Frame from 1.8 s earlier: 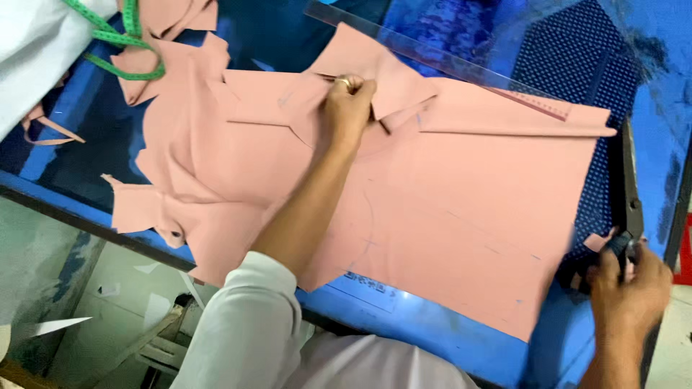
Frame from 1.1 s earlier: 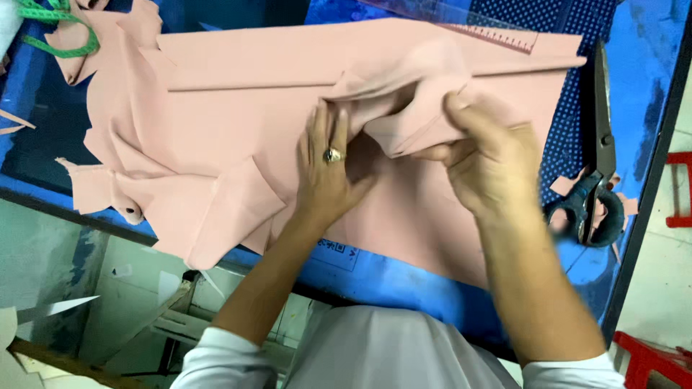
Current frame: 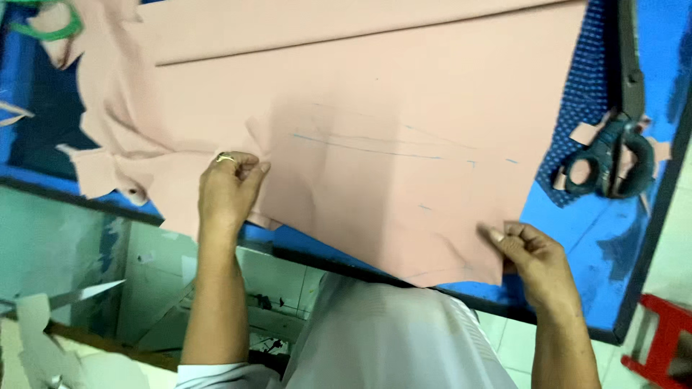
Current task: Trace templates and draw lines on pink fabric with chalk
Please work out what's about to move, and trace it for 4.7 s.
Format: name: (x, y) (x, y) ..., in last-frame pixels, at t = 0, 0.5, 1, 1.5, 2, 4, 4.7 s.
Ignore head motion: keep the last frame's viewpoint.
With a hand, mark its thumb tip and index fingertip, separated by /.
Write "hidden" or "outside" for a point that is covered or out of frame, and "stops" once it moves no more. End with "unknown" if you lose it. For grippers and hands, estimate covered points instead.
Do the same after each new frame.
pink fabric sleeve template: (384, 205) (395, 201) (410, 139) (403, 131) (408, 125) (426, 154) (428, 150)
pink cut fabric piece: (384, 205) (398, 199) (413, 132) (411, 125) (408, 103) hidden outside
left hand: (267, 166)/(259, 165) (263, 161)/(254, 157) (282, 100)/(277, 86) (331, 221)/(315, 178) (289, 106)/(286, 99) (456, 164)/(449, 158) (360, 176)/(363, 168)
right hand: (497, 231)/(497, 226) (516, 214)/(519, 222) (524, 183)/(534, 176) (557, 175)/(539, 149) (524, 105)/(529, 117) unknown

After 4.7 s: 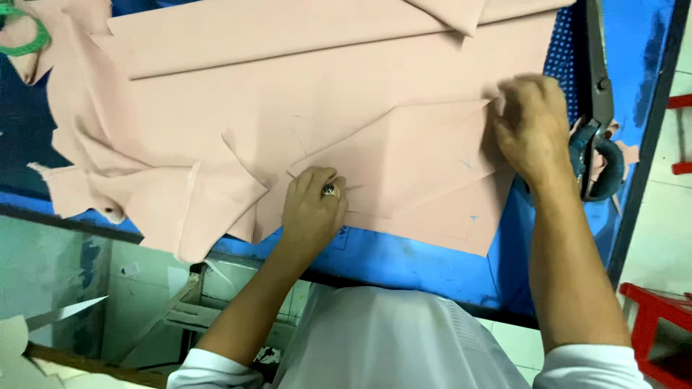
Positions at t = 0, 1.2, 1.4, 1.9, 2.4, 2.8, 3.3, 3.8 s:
pink fabric sleeve template: (405, 162) (386, 207) (383, 210) (363, 209) (378, 215) (390, 214) stops
left hand: (340, 190)/(342, 182) (292, 159)/(271, 138) (291, 176)/(268, 159) (263, 171)/(247, 153) (277, 166)/(258, 149) (282, 177)/(285, 169) (271, 159)/(265, 164) (271, 160)/(266, 165)
right hand: (499, 114)/(512, 96) (487, 223)/(537, 183) (489, 226)/(515, 201) (460, 235)/(456, 224) (483, 228)/(481, 217) (485, 221)/(487, 211) (494, 223)/(492, 212) (495, 226)/(492, 214)

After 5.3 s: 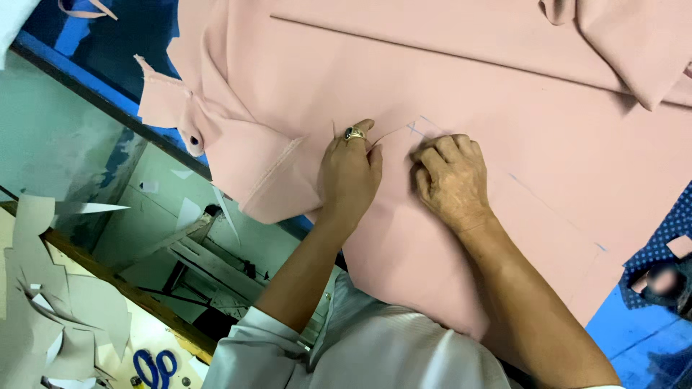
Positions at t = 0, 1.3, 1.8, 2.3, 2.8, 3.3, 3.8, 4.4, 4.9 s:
pink fabric sleeve template: (470, 243) (475, 248) (486, 250) (490, 256) (488, 254) (488, 253) (482, 253) (485, 257) (479, 253)
left hand: (377, 149)/(371, 123) (557, 303)/(583, 274) (530, 275)/(558, 272) (564, 298)/(590, 272) (577, 296)/(601, 269) (578, 295)/(600, 270) (548, 297)/(574, 250) (544, 296)/(570, 250) (534, 291)/(535, 249)
right hand: (423, 162)/(418, 160) (575, 318)/(587, 326) (576, 321)/(570, 304) (613, 332)/(622, 320) (603, 327)/(618, 317) (599, 323)/(617, 313) (590, 321)/(610, 311) (576, 314)/(587, 304) (565, 316)/(570, 305)

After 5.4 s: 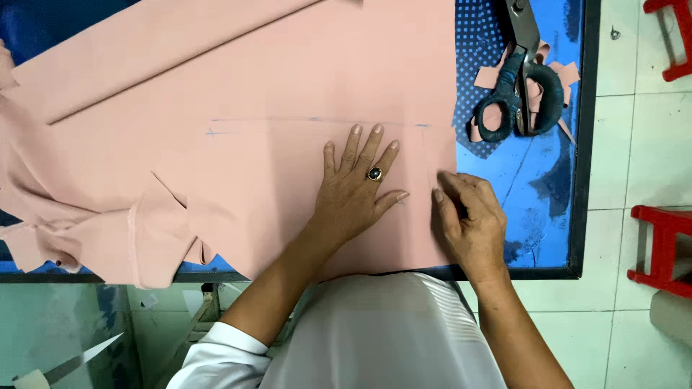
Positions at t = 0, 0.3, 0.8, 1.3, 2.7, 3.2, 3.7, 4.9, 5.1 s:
pink fabric sleeve template: (327, 200) (331, 202) (306, 206) (300, 209) (298, 167) (275, 167) (275, 167) (287, 161) (284, 161)
large pink fabric sheet: (225, 104) (225, 104) (225, 104) (225, 104) (193, 86) (150, 84) (145, 97) (203, 77) (203, 77)
left hand: (407, 195)/(397, 145) (379, 196)/(366, 156) (160, 211)/(154, 202) (162, 208)/(130, 191) (111, 79)/(72, 45) (108, 135)/(96, 117) (178, 249)/(170, 244) (195, 139)/(176, 138) (192, 138)/(176, 140)
right hand: (441, 191)/(443, 175) (431, 198)/(435, 180) (397, 178)/(409, 151) (265, 217)/(278, 162) (287, 90)/(315, 26) (271, 99)/(297, 39) (241, 197)/(255, 141) (405, 170)/(415, 167) (376, 175)/(368, 177)

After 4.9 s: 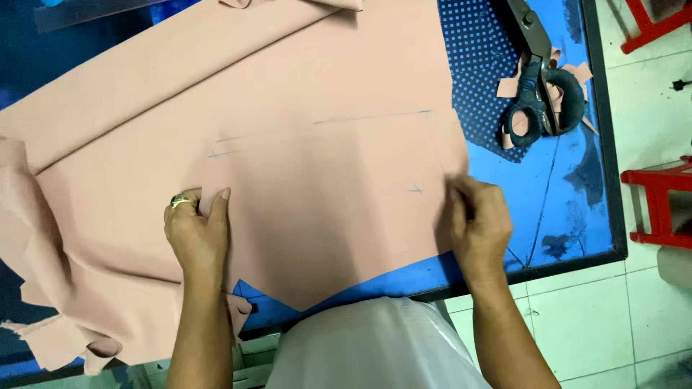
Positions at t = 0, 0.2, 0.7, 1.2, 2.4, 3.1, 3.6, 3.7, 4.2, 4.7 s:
pink fabric sleeve template: (330, 200) (326, 201) (331, 200) (328, 200) (335, 200) (330, 199) (335, 198) (335, 198) (354, 193) (355, 192)
left hand: (226, 193)/(207, 196) (222, 193)/(207, 198) (224, 191)/(207, 197) (402, 145)/(403, 144) (229, 218)/(207, 226) (221, 215)/(199, 227) (222, 213)/(201, 226) (222, 215)/(201, 224) (204, 214)/(196, 219) (235, 203)/(192, 182)
right hand: (449, 188)/(460, 184) (424, 199)/(416, 202) (455, 189)/(449, 184) (456, 186)/(457, 178) (455, 187)/(458, 176) (451, 185)/(453, 176) (451, 187)/(454, 177) (447, 188)/(453, 178) (354, 209)/(385, 155) (339, 203)/(373, 151)

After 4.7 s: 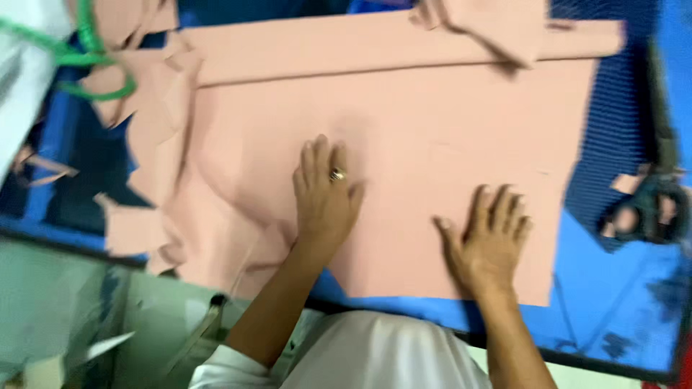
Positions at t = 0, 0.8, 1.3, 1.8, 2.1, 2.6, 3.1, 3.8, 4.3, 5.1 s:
pink fabric sleeve template: (432, 221) (432, 221) (432, 221) (432, 221) (432, 221) (432, 221) (432, 221) (427, 209) (451, 208) (457, 216)
yellow triangular tailor's chalk: outside outside outside (310, 36) (326, 100) (318, 115) (400, 93) (485, 119) stops
left hand: (353, 179)/(333, 147) (410, 183)/(386, 136) (397, 190)/(384, 136) (368, 178)/(373, 136) (370, 165)/(345, 140) (368, 163)/(342, 139) (375, 168)/(339, 139) (318, 172)/(299, 164) (361, 213)/(363, 216) (404, 222)/(399, 228)
right hand: (442, 218)/(490, 186) (444, 184)/(489, 149) outside unknown

